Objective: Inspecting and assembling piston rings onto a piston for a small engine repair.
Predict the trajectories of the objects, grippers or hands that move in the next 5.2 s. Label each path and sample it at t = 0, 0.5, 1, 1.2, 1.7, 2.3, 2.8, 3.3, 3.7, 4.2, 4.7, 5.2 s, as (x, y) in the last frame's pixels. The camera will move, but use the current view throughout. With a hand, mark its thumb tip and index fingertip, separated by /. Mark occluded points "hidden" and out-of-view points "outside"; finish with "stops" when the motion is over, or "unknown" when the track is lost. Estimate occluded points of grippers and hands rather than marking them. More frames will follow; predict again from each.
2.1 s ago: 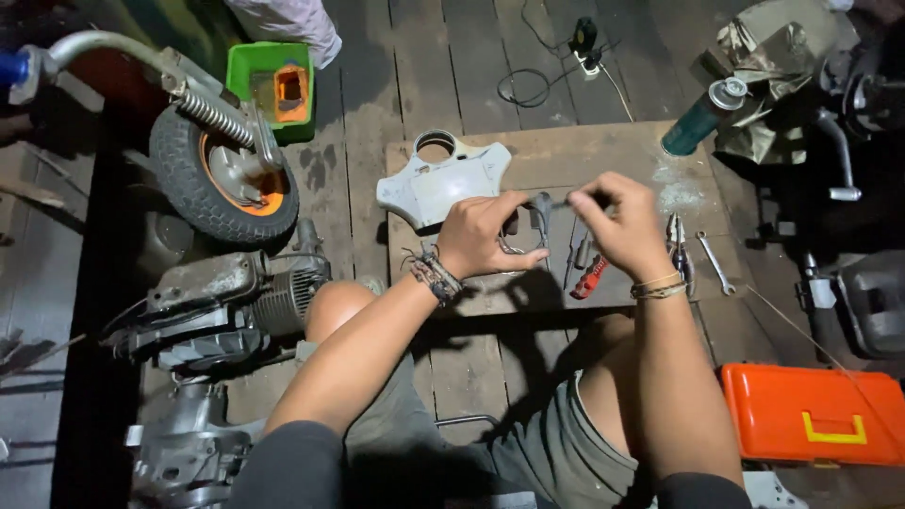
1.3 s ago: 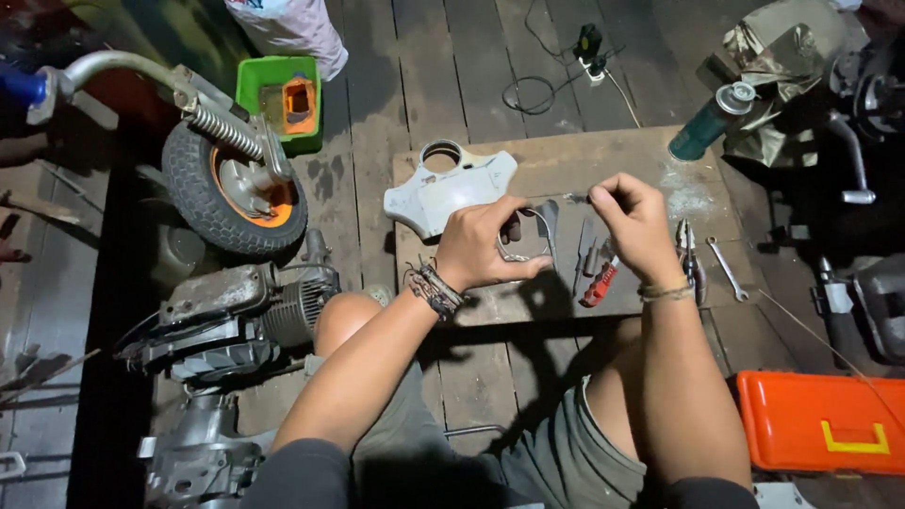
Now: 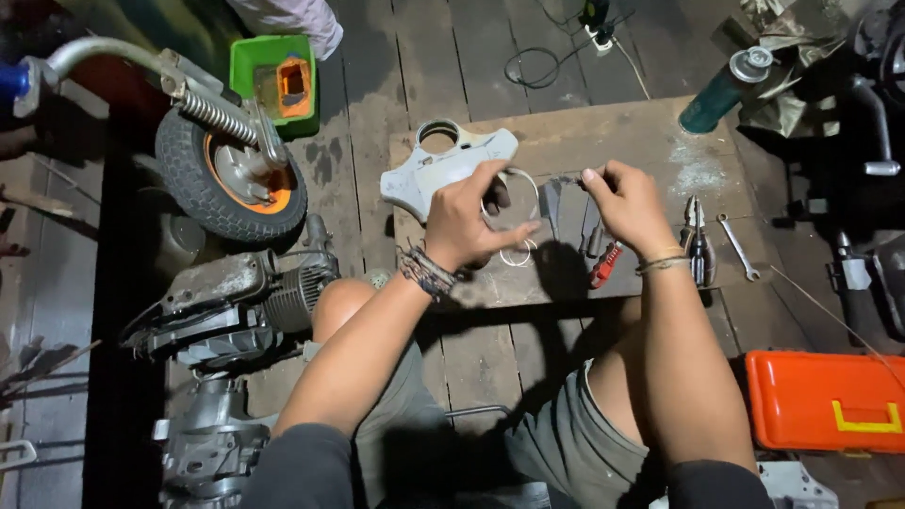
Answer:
thin dark piston ring: (511, 198) (467, 186) (439, 193) (436, 196) (437, 192) (454, 153) (488, 153) (483, 153) (480, 153) (479, 155) (479, 156) (540, 191)
grey metal piston: hidden (479, 252) (479, 252) (479, 252) (487, 237) (502, 208) (543, 179) (536, 184) (525, 187) (522, 192) (521, 195) (533, 189)
small folded strip of sandpaper: (580, 181) (540, 232) (540, 227) hidden hidden hidden hidden hidden hidden hidden hidden hidden
left hand: (536, 226)/(510, 165) (490, 210)/(468, 160) (464, 217)/(435, 170) (458, 220)/(432, 173) (463, 214)/(433, 169) (480, 163)/(457, 136) (513, 159)/(482, 132) (508, 161)/(478, 135) (505, 161)/(473, 135) (504, 165)/(469, 135) (503, 167)/(470, 137) (568, 219)/(537, 160)
right hand: (589, 176)/(595, 192) (548, 237)/(553, 218) (550, 249)/(554, 234) (503, 257)/(507, 218) (500, 251)/(503, 215) (524, 239)/(540, 170) (523, 241)/(553, 177) (515, 238)/(548, 180) (511, 240)/(543, 180) (511, 241)/(545, 184) (510, 244)/(545, 186) (560, 206)/(542, 199)

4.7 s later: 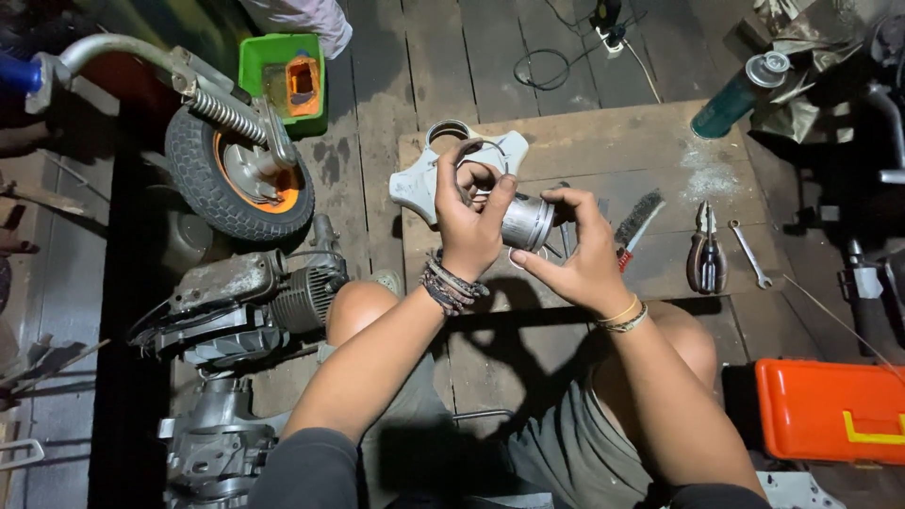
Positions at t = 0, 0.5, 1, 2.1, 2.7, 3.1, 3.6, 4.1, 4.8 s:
thin dark piston ring: (482, 164) (546, 202) (585, 179) (565, 186) (570, 181) (572, 180) (592, 182) (587, 196) (579, 213)
grey metal piston: (525, 222) (534, 218) (526, 209) (541, 215) (544, 212) (542, 212) (534, 206) (533, 205) (542, 216)
left hand: (508, 176)/(474, 144) (574, 232)/(542, 171) (575, 223)/(511, 139) (515, 174)/(515, 160) (523, 179)/(539, 182) (546, 193)/(540, 179) (536, 187)/(534, 180) (534, 185)/(528, 170) (528, 184)/(530, 193)
right hand: (513, 255)/(551, 196) (565, 219)/(547, 210) (602, 190)/(588, 200) (575, 196)/(566, 186) (586, 192)/(575, 178) (589, 191)/(577, 181) (616, 185)/(608, 165) (618, 186)/(614, 163) (593, 188)/(598, 183)

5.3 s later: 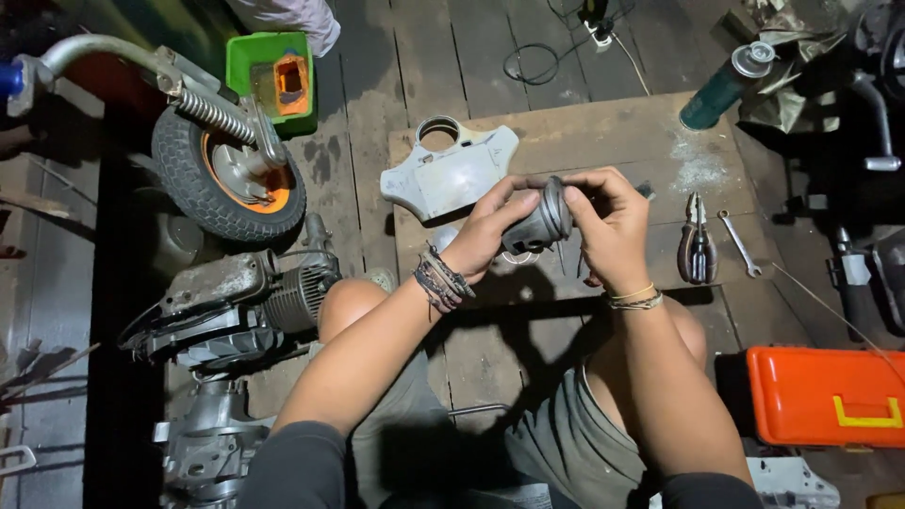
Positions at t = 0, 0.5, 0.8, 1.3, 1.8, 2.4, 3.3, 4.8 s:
thin dark piston ring: (557, 206) (549, 194) (550, 185) (540, 179) (535, 178) (540, 180) (537, 184) (539, 190)
grey metal piston: (536, 216) (528, 212) (527, 206) (521, 202) (519, 202) (524, 204) stops
left hand: (535, 194)/(544, 184) (529, 195)/(530, 169) (519, 184)/(525, 158) (509, 174)/(522, 150) (505, 178)/(515, 155) (514, 184)/(520, 159) (520, 184)/(521, 168) (528, 190)/(522, 168)
right hand: (566, 188)/(565, 183) (547, 201)/(551, 185) (564, 192)/(561, 185) (558, 195)/(556, 182) (558, 193)/(557, 183) (559, 196)/(562, 184) (551, 203)/(561, 197) (551, 205)/(562, 199)

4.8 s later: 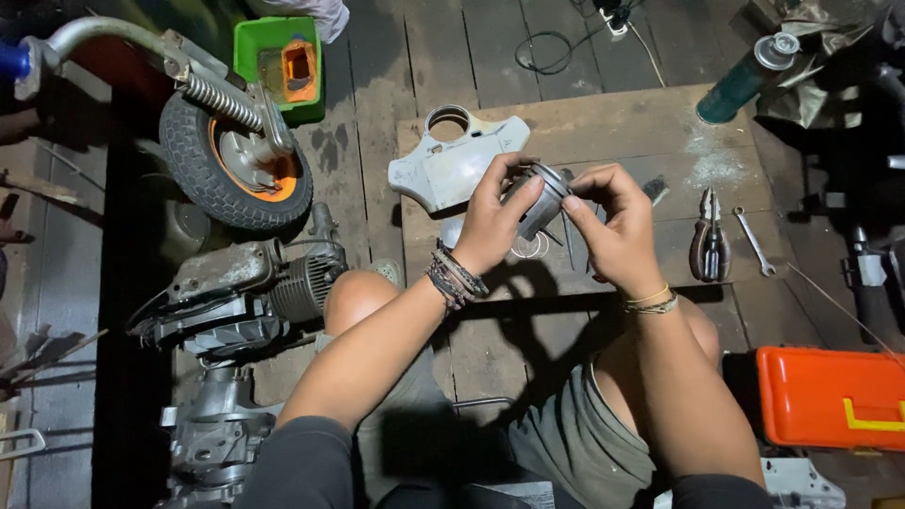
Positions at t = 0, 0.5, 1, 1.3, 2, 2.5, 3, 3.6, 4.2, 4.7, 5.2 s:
thin dark piston ring: (553, 181) (549, 177) (546, 178) (544, 176) (534, 160) (536, 171) (535, 177) (530, 174) (537, 189) (538, 186) (551, 196)
grey metal piston: (537, 201) (535, 200) (532, 199) (530, 197) (526, 186) (528, 198) (525, 204) (519, 198) (524, 209) (524, 205) (538, 216)
left hand: (542, 181)/(536, 159) (538, 177)/(532, 154) (535, 175)/(528, 156) (533, 174)/(527, 156) (525, 165)/(523, 147) (505, 201)/(520, 146) (512, 205)/(521, 152) (492, 168)/(519, 153) (506, 184)/(534, 173) (505, 180)/(529, 166) (576, 253)/(558, 178)
right hand: (565, 197)/(576, 191) (569, 194)/(578, 192) (563, 193)/(569, 192) (561, 193)/(568, 191) (513, 232)/(560, 154) (517, 236)/(565, 171) (517, 242)/(565, 177) (515, 245)/(554, 178) (561, 200)/(556, 195) (559, 203)/(560, 193) (574, 200)/(576, 195)

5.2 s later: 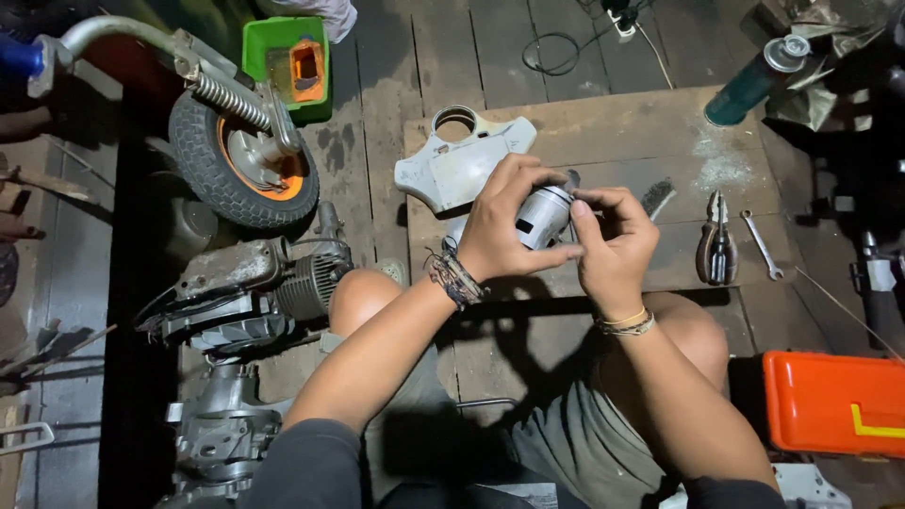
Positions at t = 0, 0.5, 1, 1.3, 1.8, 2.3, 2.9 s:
thin dark piston ring: (557, 197) (552, 188) (553, 188) (551, 188) (549, 186) (554, 187) (534, 178)
grey metal piston: (543, 216) (537, 206) (536, 206) (534, 206) (533, 206) (541, 211) (528, 203)
left hand: (582, 254)/(564, 179) (562, 219)/(558, 171) (558, 220)/(557, 176) (558, 217)/(555, 177) (564, 220)/(545, 154) (586, 252)/(556, 170) (570, 239)/(532, 156)
right hand: (579, 201)/(582, 196) (574, 193)/(574, 192) (572, 195)/(573, 193) (572, 195)/(572, 196) (572, 197)/(571, 196) (580, 198)/(582, 189) (539, 231)/(566, 176)

